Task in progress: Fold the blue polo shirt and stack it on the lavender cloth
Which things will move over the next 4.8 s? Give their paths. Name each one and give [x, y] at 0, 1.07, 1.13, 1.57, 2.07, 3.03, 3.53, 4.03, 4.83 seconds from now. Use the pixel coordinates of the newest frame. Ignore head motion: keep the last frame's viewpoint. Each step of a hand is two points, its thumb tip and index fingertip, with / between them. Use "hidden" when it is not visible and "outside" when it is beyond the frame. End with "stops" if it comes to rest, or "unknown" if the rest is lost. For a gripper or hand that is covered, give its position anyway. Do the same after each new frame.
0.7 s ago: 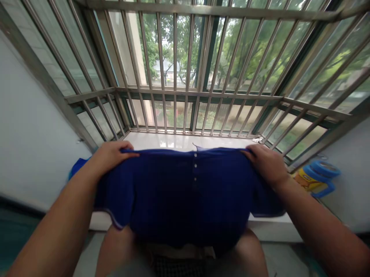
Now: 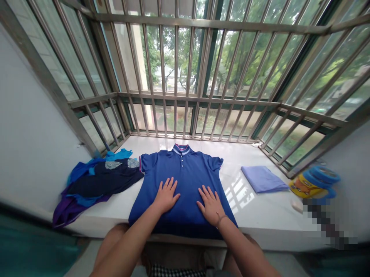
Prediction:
left hand: [178, 194]/[177, 181] [185, 213]/[182, 203] [189, 206]/[187, 199] [217, 182]/[217, 175] stops
right hand: [197, 202]/[198, 189] [230, 194]/[227, 193] [234, 188]/[233, 185] [224, 178]/[225, 177] [227, 176]/[230, 175] [237, 172]/[233, 181] [236, 177]/[235, 177] [212, 194]/[212, 193] [225, 193]/[225, 193]

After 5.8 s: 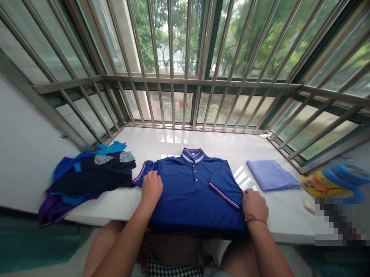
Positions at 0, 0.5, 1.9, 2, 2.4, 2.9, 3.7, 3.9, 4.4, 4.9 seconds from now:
left hand: [160, 176]/[159, 172] [151, 176]/[149, 176] [142, 204]/[152, 197] [141, 203]/[150, 197] [152, 186]/[159, 178] [163, 175]/[161, 165] [180, 161]/[181, 160] [173, 174]/[178, 174] [185, 189]/[187, 177] [178, 173]/[177, 168]
right hand: [244, 191]/[245, 194] [197, 203]/[194, 197] [158, 161]/[159, 161] [157, 161]/[158, 161] [161, 169]/[160, 166] [164, 214]/[160, 201] [205, 158]/[202, 153] [211, 175]/[202, 172] [207, 189]/[201, 178] [208, 172]/[207, 171]

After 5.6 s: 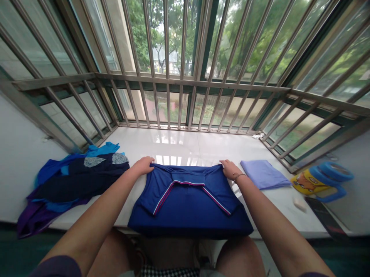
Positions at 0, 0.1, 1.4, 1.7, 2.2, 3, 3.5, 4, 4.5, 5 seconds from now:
blue polo shirt: [190, 200] [190, 200] [189, 201] [188, 203] [186, 203] [185, 201] [189, 191] [190, 203] [190, 203] [189, 200]
left hand: [153, 168]/[156, 164] [152, 167]/[153, 165] [139, 201]/[139, 200] [146, 192]/[145, 187] [142, 193]/[143, 188] [152, 175]/[149, 172] [154, 150]/[153, 150] [138, 219]/[141, 210] [165, 183]/[163, 173] [163, 173]/[161, 165]
right hand: [223, 169]/[218, 163] [222, 169]/[219, 164] [241, 209]/[239, 204] [235, 200]/[238, 199] [226, 187]/[229, 191] [223, 177]/[219, 174] [229, 154]/[226, 153] [248, 223]/[238, 214] [211, 183]/[215, 175] [215, 174]/[219, 167]

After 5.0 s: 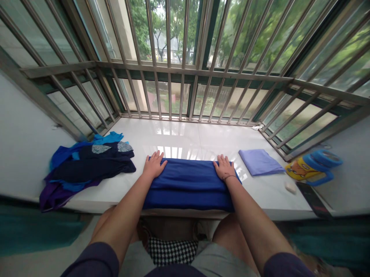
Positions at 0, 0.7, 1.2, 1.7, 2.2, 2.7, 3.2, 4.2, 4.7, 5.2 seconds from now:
blue polo shirt: [190, 185] [190, 178] [189, 166] [190, 178] [188, 191] [191, 163] [186, 176] [185, 177] [199, 180] [188, 180]
left hand: [166, 161]/[164, 153] [166, 155]/[163, 149] [160, 149]/[156, 149] [140, 185]/[143, 184] [154, 181]/[156, 169] [147, 162]/[147, 162] [148, 194]/[148, 184] [141, 174]/[137, 176] [160, 177]/[161, 179] [160, 177]/[163, 178]
right hand: [214, 162]/[218, 156] [213, 153]/[216, 149] [223, 151]/[223, 150] [241, 188]/[237, 186] [222, 182]/[219, 172] [234, 169]/[231, 166] [233, 195]/[227, 189] [231, 179]/[233, 184] [236, 162]/[240, 162] [166, 181]/[165, 182]

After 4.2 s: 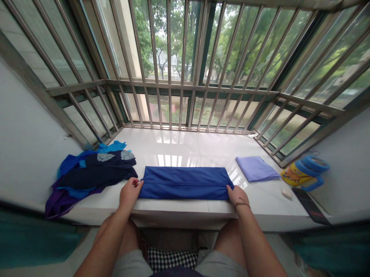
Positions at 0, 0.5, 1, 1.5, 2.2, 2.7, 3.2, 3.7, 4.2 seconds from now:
blue polo shirt: [185, 183] [198, 186] [187, 186] [185, 187] [183, 186] [183, 186] [185, 187] [185, 186] [183, 191]
left hand: [142, 181]/[139, 183] [161, 182]/[161, 185] [160, 183]/[164, 185] [169, 186]/[166, 186] [166, 185]/[160, 188] [164, 190]/[160, 192] [179, 179]/[179, 171] [172, 181]/[170, 172] [154, 177]/[155, 173]
right hand: [228, 184]/[231, 190] [232, 167]/[236, 167] [166, 188]/[166, 188] [171, 183]/[171, 181] [194, 168]/[196, 171] [195, 168]/[196, 171] [193, 170]/[195, 168] [181, 206]/[186, 185] [159, 212]/[160, 193]

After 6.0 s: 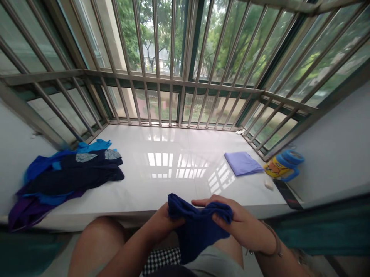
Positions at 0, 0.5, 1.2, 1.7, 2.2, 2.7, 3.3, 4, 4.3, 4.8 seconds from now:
blue polo shirt: [199, 225] [194, 191] [209, 181] [217, 167] [246, 156] [244, 159] stops
left hand: [188, 220]/[191, 212] [198, 205]/[200, 201] [193, 213]/[185, 193] [200, 175]/[197, 166] [241, 182]/[234, 167] [177, 213]/[186, 200] [149, 210]/[152, 190] [151, 209]/[153, 190] [151, 210]/[153, 190] [150, 207]/[150, 191]
right hand: [212, 215]/[197, 204] [197, 211]/[194, 200] [221, 174]/[220, 171] unknown

